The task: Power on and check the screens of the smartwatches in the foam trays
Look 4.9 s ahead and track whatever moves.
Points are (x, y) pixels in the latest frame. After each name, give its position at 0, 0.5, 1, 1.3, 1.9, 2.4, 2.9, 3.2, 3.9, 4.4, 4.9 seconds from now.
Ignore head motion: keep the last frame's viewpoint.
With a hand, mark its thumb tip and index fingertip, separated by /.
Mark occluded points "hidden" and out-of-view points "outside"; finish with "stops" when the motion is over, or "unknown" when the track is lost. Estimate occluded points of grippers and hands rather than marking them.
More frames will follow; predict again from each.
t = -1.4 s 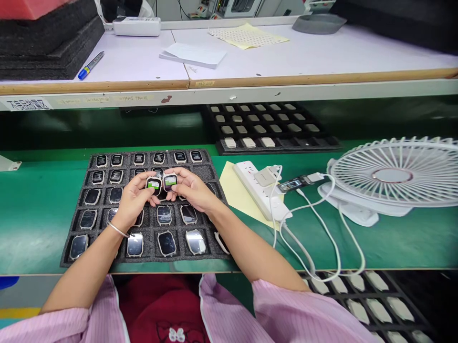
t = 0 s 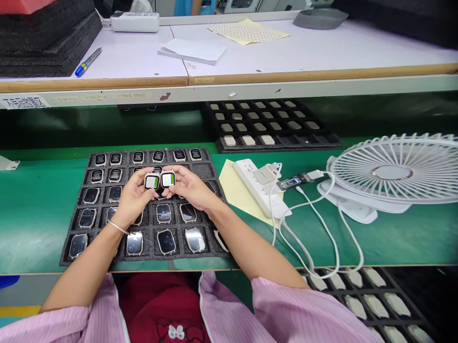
left hand: (159, 191)/(153, 170) (158, 183)/(153, 177) (158, 188)/(152, 170) (158, 190)/(152, 169) (157, 185)/(153, 171) (157, 189)/(151, 169) (156, 182)/(153, 172) (154, 187)/(152, 168) (154, 184)/(153, 170) (150, 187)/(153, 170) (149, 179)/(152, 171)
right hand: (166, 190)/(163, 170) (167, 178)/(166, 174) (167, 187)/(165, 171) (167, 191)/(164, 171) (167, 186)/(166, 173) (168, 189)/(168, 171) (167, 184)/(168, 173) (167, 189)/(168, 172) (170, 179)/(170, 172) stops

